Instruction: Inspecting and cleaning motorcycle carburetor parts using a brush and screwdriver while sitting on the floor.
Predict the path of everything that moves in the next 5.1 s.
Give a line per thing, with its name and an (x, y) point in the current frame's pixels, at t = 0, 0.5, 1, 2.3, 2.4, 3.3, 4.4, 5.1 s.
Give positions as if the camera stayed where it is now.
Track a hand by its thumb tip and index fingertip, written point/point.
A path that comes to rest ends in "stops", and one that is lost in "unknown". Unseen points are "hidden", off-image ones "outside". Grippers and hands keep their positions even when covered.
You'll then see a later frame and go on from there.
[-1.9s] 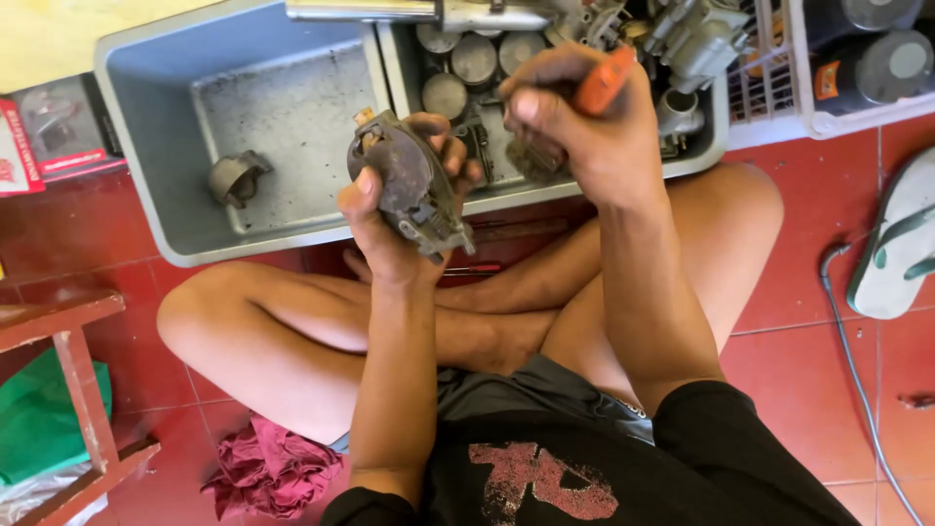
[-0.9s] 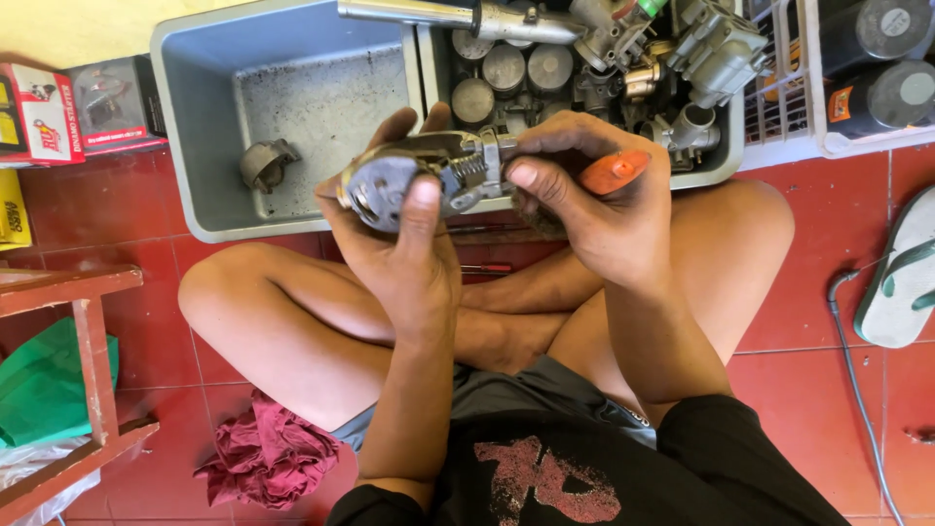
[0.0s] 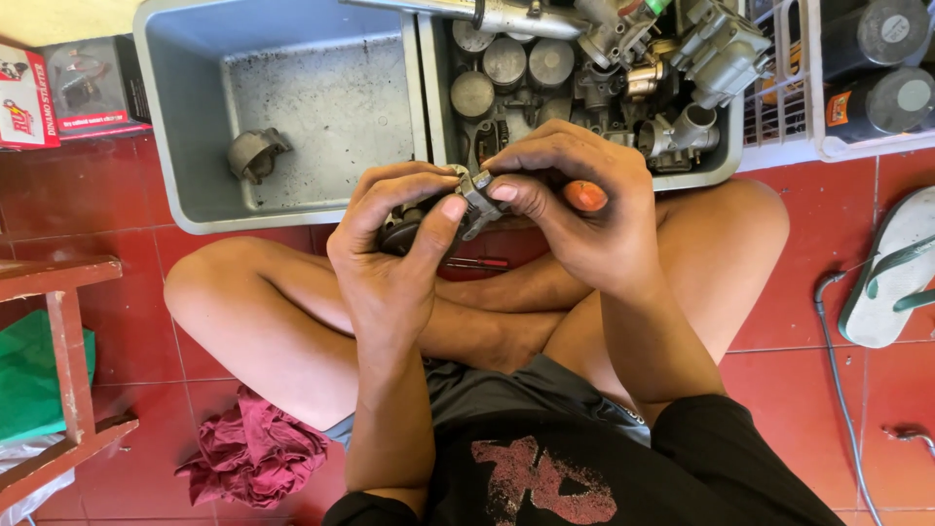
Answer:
grey metal carburetor part with spring: (446, 212) (445, 214) (426, 208) (339, 119) (338, 120) (348, 129) (339, 138) (341, 138)
orange-handled brush: (581, 196) (570, 191) (552, 182) (383, 63) (383, 65) (382, 73) (363, 76) (360, 77)
left hand: (461, 210)/(446, 188) (424, 195)/(436, 189) (436, 187)/(420, 177) (329, 103)/(326, 95) (328, 100)/(329, 93) (335, 109)/(343, 99) (329, 114)/(338, 107) (332, 116)/(342, 110)
right hand: (493, 193)/(496, 173) (498, 190)/(509, 206) (490, 164)/(495, 181) (356, 68)/(380, 88) (351, 72)/(367, 74) (354, 81)/(370, 95) (335, 81)/(374, 104) (333, 93)/(341, 80)

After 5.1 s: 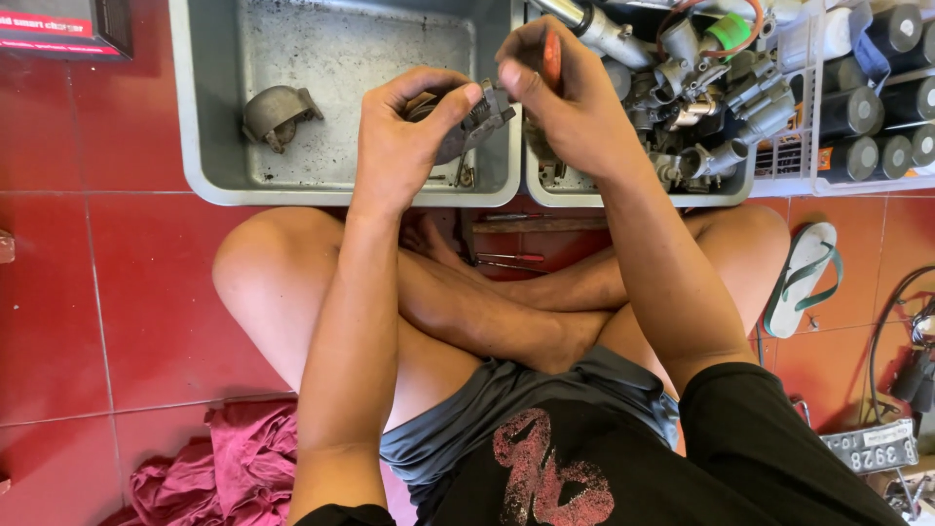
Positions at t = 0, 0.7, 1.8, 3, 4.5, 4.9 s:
left hand: (474, 96)/(471, 92) (485, 111)/(480, 91) (491, 114)/(484, 87) (488, 109)/(481, 88) (466, 86)/(454, 62) (459, 82)/(453, 80)
right hand: (507, 75)/(507, 63) (514, 59)/(549, 96) (513, 84)/(521, 95) (510, 58)/(541, 105) (503, 90)/(505, 78) (508, 99)/(507, 77)

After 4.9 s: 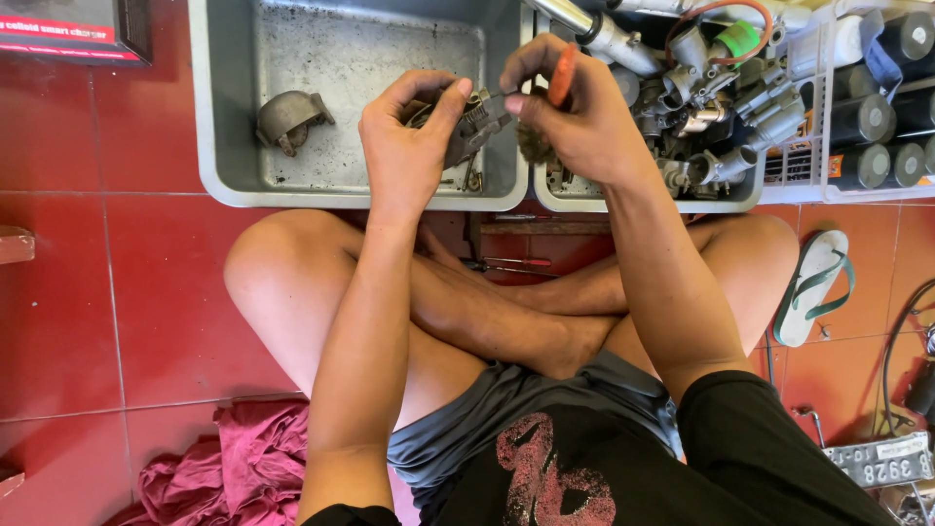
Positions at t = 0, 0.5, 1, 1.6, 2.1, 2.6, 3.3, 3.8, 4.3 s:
orange-handled brush: (557, 91) (557, 88) (563, 96) (542, 105) (532, 101) (551, 109) (545, 103) (547, 93) (555, 96)
left hand: (466, 91)/(459, 89) (457, 86)/(455, 88) (447, 79)/(445, 89) (455, 87)/(450, 90) (454, 89)/(447, 92) (452, 83)/(447, 88) (448, 80)/(441, 88) (460, 94)/(451, 97) (451, 85)/(442, 88)
right hand: (513, 108)/(512, 86) (507, 90)/(504, 55) (512, 113)/(514, 89) (493, 97)/(524, 130) (488, 91)/(506, 110) (505, 106)/(500, 95) (499, 115)/(498, 44) (502, 83)/(527, 118) (510, 108)/(512, 102)

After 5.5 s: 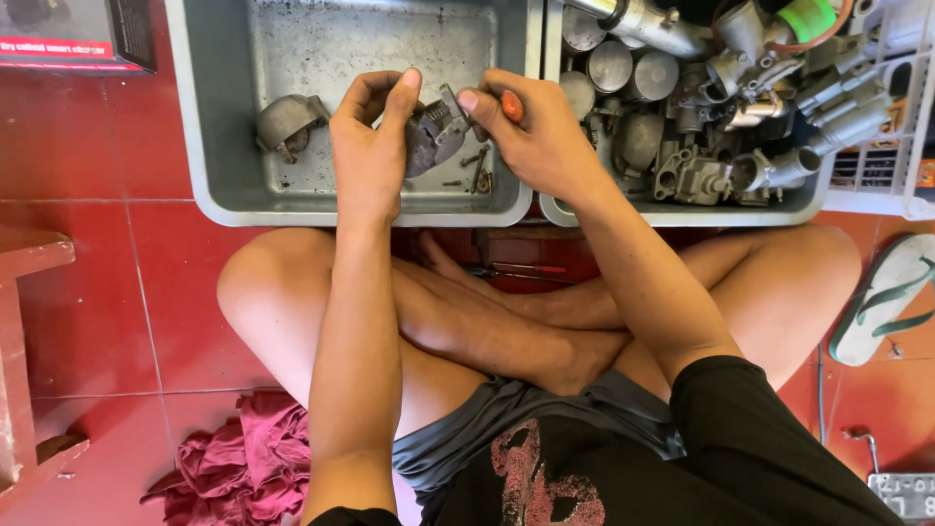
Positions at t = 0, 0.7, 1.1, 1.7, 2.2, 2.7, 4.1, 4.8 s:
grey metal carburetor part with spring: (431, 133) (441, 70) (427, 75) (472, 151) (519, 159) (526, 183) (535, 191) (572, 196)
orange-handled brush: (511, 108) (551, 87) (534, 104) (561, 138) (600, 148) (602, 183) (608, 190) (674, 195)
left hand: (412, 81)/(411, 84) (364, 142)/(381, 45) (441, 138)/(363, 44) (505, 183)/(492, 101) (552, 181)/(529, 114) (541, 182)/(539, 135) (553, 191)/(552, 152) (599, 193)/(603, 151)
right hand: (465, 100)/(483, 127) (505, 64)/(514, 67) (483, 91)/(495, 88) (497, 134)/(502, 124) (547, 149)/(559, 144) (557, 185)/(555, 168) (576, 183)/(574, 187) (615, 198)/(613, 180)

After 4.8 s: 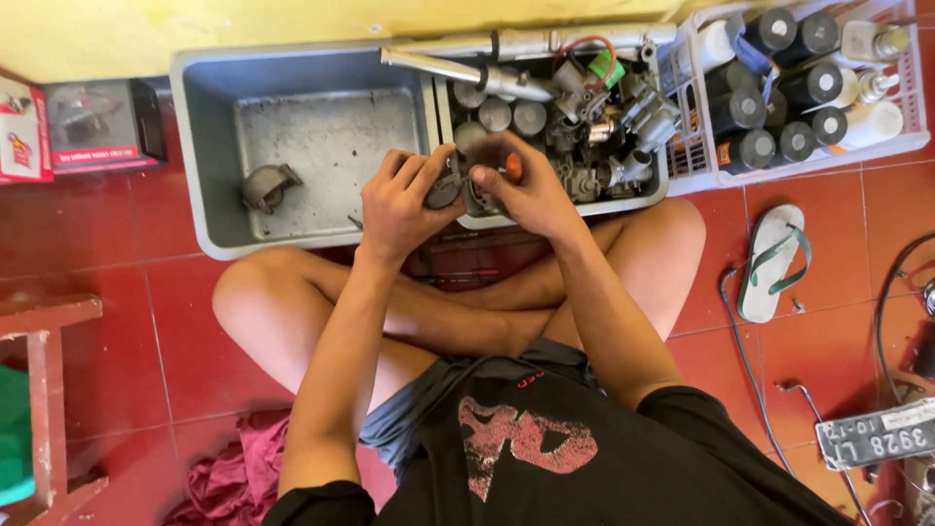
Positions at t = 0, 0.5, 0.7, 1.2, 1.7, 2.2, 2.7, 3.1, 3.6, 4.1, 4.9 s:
grey metal carburetor part with spring: (444, 181) (439, 155) (412, 168) (367, 189) (324, 169) (314, 160) (313, 160) (311, 161) (281, 141) (342, 142) (370, 171)
orange-handled brush: (510, 169) (543, 176) (497, 171) (442, 181) (396, 145) (377, 135) (391, 138) (390, 138) (405, 137) (393, 158) (408, 208)
left hand: (466, 179)/(450, 147) (475, 176)/(460, 112) (447, 189)/(426, 121) (399, 199)/(369, 145) (347, 184)/(319, 123) (335, 174)/(305, 117) (337, 172)/(307, 118) (334, 175)/(306, 118) (317, 147)/(272, 101) (293, 126)/(338, 101) (320, 134)/(364, 137)
right hand: (470, 177)/(470, 168) (474, 168)/(473, 158) (454, 157)/(458, 169) (399, 173)/(413, 192) (364, 149)/(372, 153) (331, 138)/(360, 158) (350, 149)/(346, 139) (347, 149)/(348, 142) (401, 90)/(379, 94) (363, 161)/(366, 146) (389, 212)/(393, 210)

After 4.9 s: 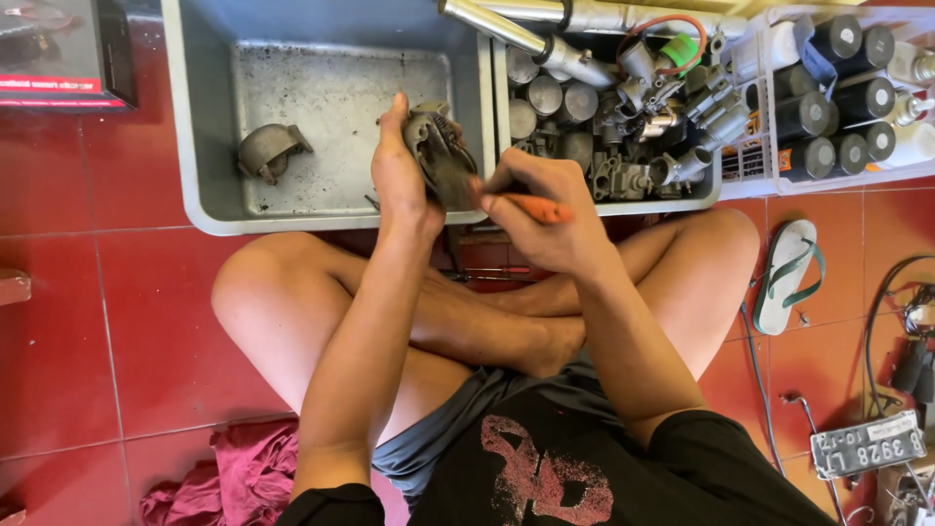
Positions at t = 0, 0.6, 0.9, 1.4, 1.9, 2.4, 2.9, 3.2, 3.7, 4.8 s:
grey metal carburetor part with spring: (438, 153) (456, 137) (449, 140) (447, 139) (450, 140) (451, 149) (462, 149) (459, 154) stops
orange-handled brush: (514, 203) (529, 162) (510, 169) (498, 177) (503, 179) (502, 188) (518, 205) (512, 215) (510, 210) (495, 194)
left hand: (390, 103)/(433, 113) (435, 97)/(470, 86) (422, 92)/(449, 67) (413, 98)/(444, 87) (420, 92)/(450, 88) (426, 92)/(459, 98) (460, 134)/(467, 89) (452, 136)/(460, 98) (454, 138)/(456, 99) (425, 115)/(467, 114)
right hand: (490, 205)/(495, 203) (484, 150)/(473, 148) (450, 169)/(476, 163) (438, 184)/(464, 142) (444, 190)/(469, 137) (444, 201)/(470, 150) (459, 204)/(488, 138) (452, 211)/(480, 141) (442, 215)/(478, 157) (448, 212)/(479, 157)

